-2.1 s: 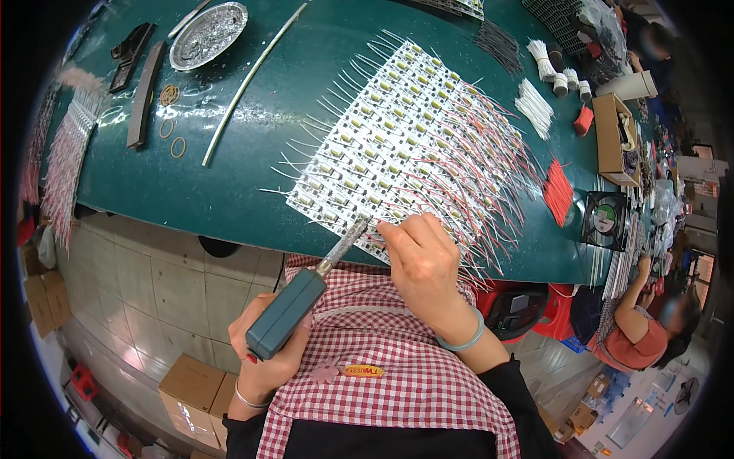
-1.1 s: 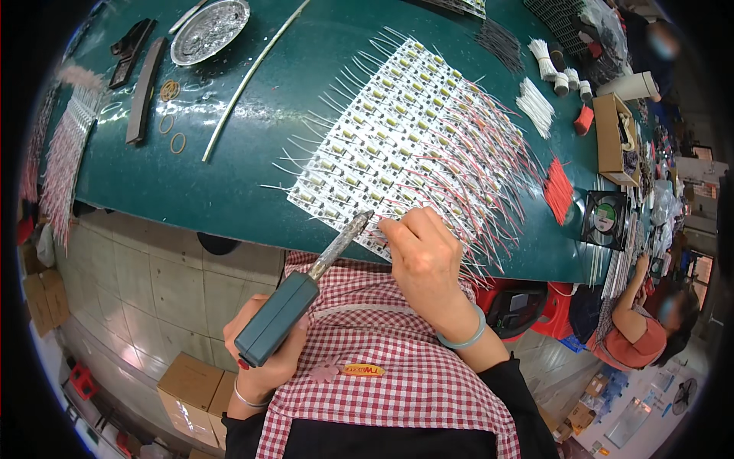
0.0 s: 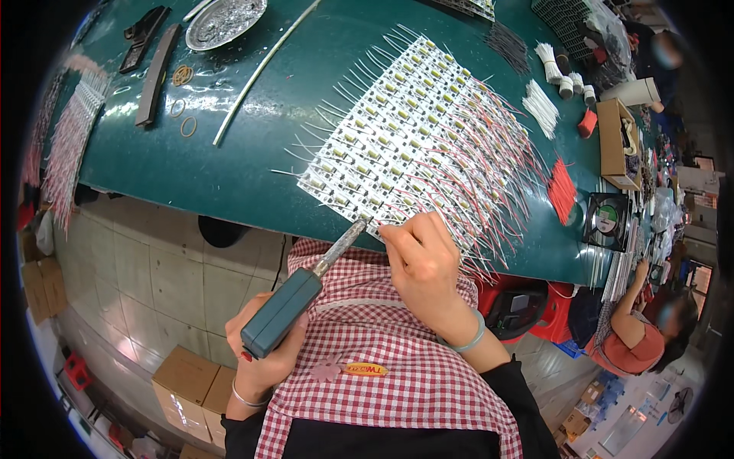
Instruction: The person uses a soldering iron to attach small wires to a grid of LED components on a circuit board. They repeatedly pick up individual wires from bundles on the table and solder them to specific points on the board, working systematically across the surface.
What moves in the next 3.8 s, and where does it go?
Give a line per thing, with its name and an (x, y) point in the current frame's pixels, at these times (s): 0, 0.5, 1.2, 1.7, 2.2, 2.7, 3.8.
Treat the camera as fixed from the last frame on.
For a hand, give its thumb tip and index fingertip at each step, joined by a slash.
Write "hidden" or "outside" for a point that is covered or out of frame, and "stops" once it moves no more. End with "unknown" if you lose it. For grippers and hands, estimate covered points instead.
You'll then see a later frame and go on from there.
dark green soldering gun: (295, 296) (294, 297) (295, 297) (301, 294) (289, 294) (243, 260) (259, 230)
left hand: (299, 317)/(292, 303) (300, 317)/(292, 304) (300, 317)/(293, 304) (303, 316)/(296, 306) (299, 316)/(290, 301) (267, 283)/(249, 264) (295, 256)/(271, 227)
right hand: (392, 238)/(387, 230) (392, 244)/(385, 228) (393, 238)/(386, 227) (395, 238)/(385, 227) (393, 239)/(384, 226) (506, 200)/(505, 191) unknown

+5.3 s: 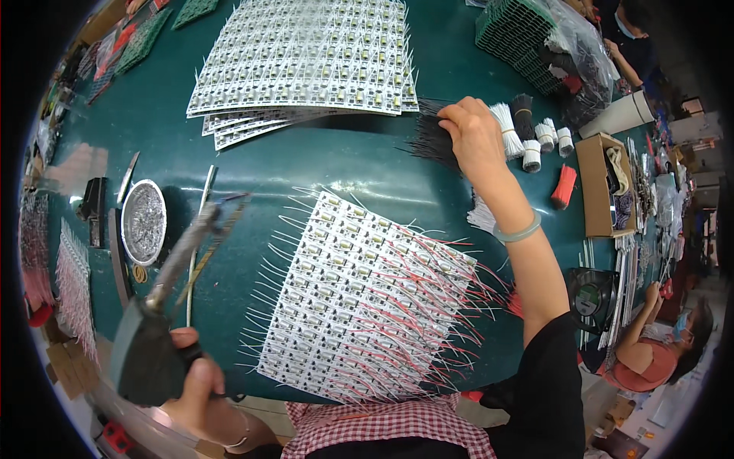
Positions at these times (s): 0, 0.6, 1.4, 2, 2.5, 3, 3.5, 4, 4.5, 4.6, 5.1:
dark green soldering gun: (149, 327) (198, 318) (299, 306) (338, 304) (347, 305) (101, 383) (205, 369) (322, 333) (330, 325) (330, 325) (337, 320)
small bunch of black wires: (436, 119) (425, 163) (406, 235) (405, 237) (405, 239) (407, 233) (413, 234) (398, 252) stops
left hand: (193, 364)/(165, 325) (243, 351)/(204, 313) (324, 342)/(298, 311) (348, 333)/(338, 322) (350, 331)/(339, 324) (175, 350)/(151, 342) (141, 379)/(112, 357) (338, 359)/(326, 344) (341, 350)/(333, 335) stops
right hand: (450, 122)/(448, 115) (427, 194)/(425, 190) (417, 256)/(407, 232) (416, 259)/(409, 233) (416, 260)/(409, 233) (416, 258)/(410, 235) (420, 259)/(412, 235) (409, 269)/(401, 247) stops

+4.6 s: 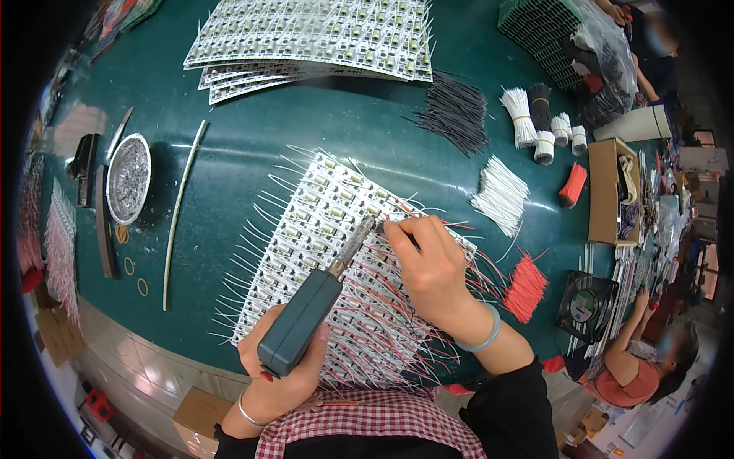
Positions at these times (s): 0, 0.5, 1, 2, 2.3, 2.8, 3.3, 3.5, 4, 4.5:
dark green soldering gun: (311, 302) (318, 297) (315, 299) (318, 299) (309, 304) (312, 298) (320, 297) (261, 303) (126, 288) (282, 318)
small bunch of black wires: (390, 227) (389, 228) (389, 229) (388, 229) (390, 229) (390, 228) (390, 227) (391, 227) (393, 227) (385, 243)
left hand: (321, 330)/(313, 313) (322, 329)/(314, 317) (322, 329)/(314, 317) (322, 327)/(313, 321) (318, 332)/(310, 321) (319, 329)/(312, 311) (323, 325)/(311, 316) (278, 323)/(263, 310) (156, 310)/(131, 287) (297, 347)/(284, 331)
right hand: (399, 248)/(394, 224) (399, 247)/(393, 225) (398, 247)/(393, 225) (398, 247)/(392, 224) (399, 247)/(393, 224) (398, 246)/(393, 224) (398, 243)/(392, 222) (400, 242)/(393, 222) (400, 247)/(395, 223) (393, 267)/(385, 240)

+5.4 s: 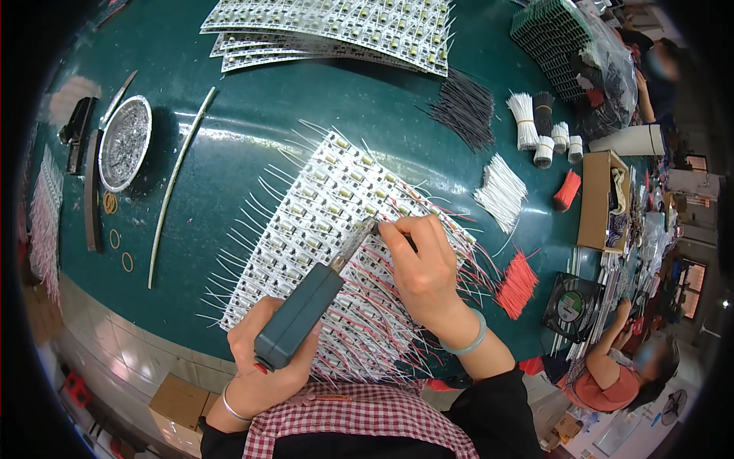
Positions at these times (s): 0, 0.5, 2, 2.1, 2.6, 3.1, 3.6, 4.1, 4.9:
dark green soldering gun: (312, 297) (297, 301) (304, 313) (305, 312) (287, 318) (294, 315) (303, 310) (72, 347) (202, 306)
small bunch of black wires: (385, 228) (385, 228) (377, 243) (376, 243) (376, 244) (375, 243) (376, 242) (376, 241) (405, 267)
left hand: (313, 323)/(299, 317) (304, 329)/(296, 310) (304, 340)/(292, 329) (306, 344)/(294, 326) (297, 342)/(288, 327) (300, 341)/(290, 325) (304, 336)/(296, 324) (108, 326)/(101, 305) (229, 335)/(209, 309)
right hand: (393, 249)/(389, 224) (393, 249)/(388, 224) (386, 266)/(378, 239) (386, 266)/(378, 239) (386, 264)/(378, 240) (385, 262)/(377, 240) (386, 262)/(376, 239) (388, 262)/(377, 239) (425, 289)/(412, 266)

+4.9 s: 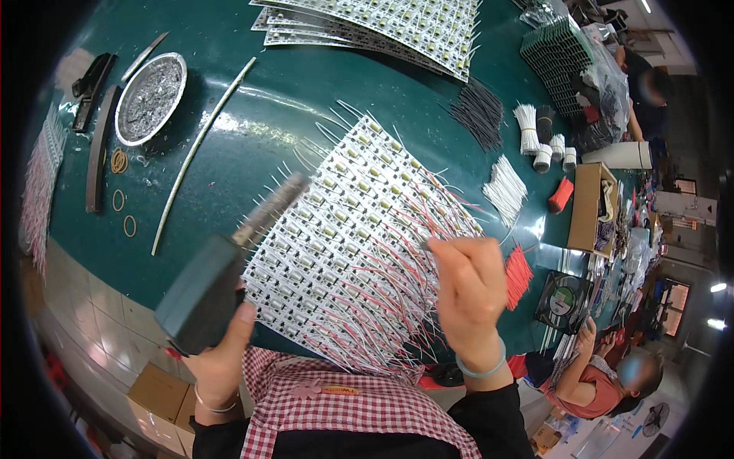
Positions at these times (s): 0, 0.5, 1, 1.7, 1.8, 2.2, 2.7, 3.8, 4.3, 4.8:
dark green soldering gun: (214, 275) (295, 300) (314, 300) (304, 306) (307, 305) (307, 303) (292, 308) (304, 315) (292, 317) (279, 320)
small bunch of black wires: (428, 244) (387, 236) (386, 238) (387, 236) (387, 237) (389, 239) (381, 247) (377, 249) (377, 249) (387, 273)
left hand: (242, 309)/(222, 280) (307, 327)/(297, 310) (313, 326)/(305, 314) (309, 331)/(301, 320) (311, 329)/(302, 317) (310, 326)/(301, 310) (300, 333)/(292, 316) (305, 340)/(295, 333) (298, 340)/(291, 327) (289, 344)/(280, 327)
right hand: (443, 267)/(436, 242) (397, 255)/(391, 234) (396, 256)/(390, 234) (394, 256)/(389, 232) (394, 256)/(389, 233) (399, 259)/(395, 236) (394, 271)/(385, 249) (384, 270)/(379, 247) (384, 270)/(379, 247) (405, 298)/(398, 275)

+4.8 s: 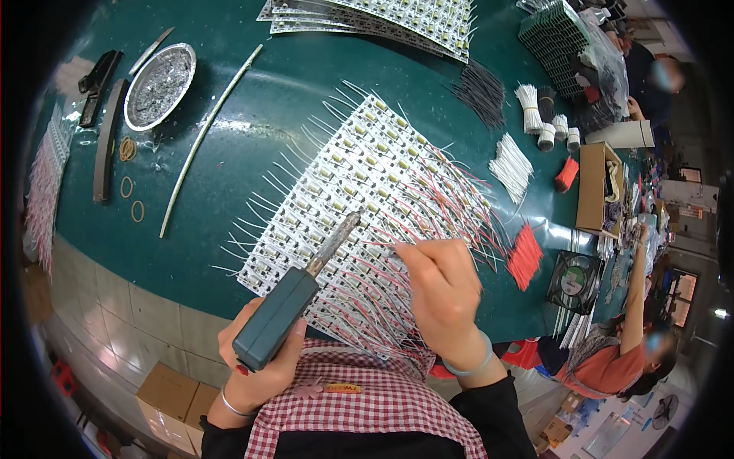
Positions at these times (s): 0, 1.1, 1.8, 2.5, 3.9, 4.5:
dark green soldering gun: (288, 299) (286, 306) (298, 306) (291, 310) (143, 267) (235, 303)
small bunch of black wires: (397, 247) (374, 239) (375, 239) (376, 239) (379, 239) (365, 250)
left hand: (298, 325)/(289, 306) (294, 333)/(286, 317) (302, 328)/(292, 319) (298, 334)/(290, 322) (180, 292)/(152, 260) (256, 333)/(239, 302)
right hand: (416, 273)/(408, 247) (385, 262)/(376, 236) (385, 260)/(377, 238) (385, 260)/(378, 236) (391, 263)/(383, 239) (377, 278)/(366, 251)

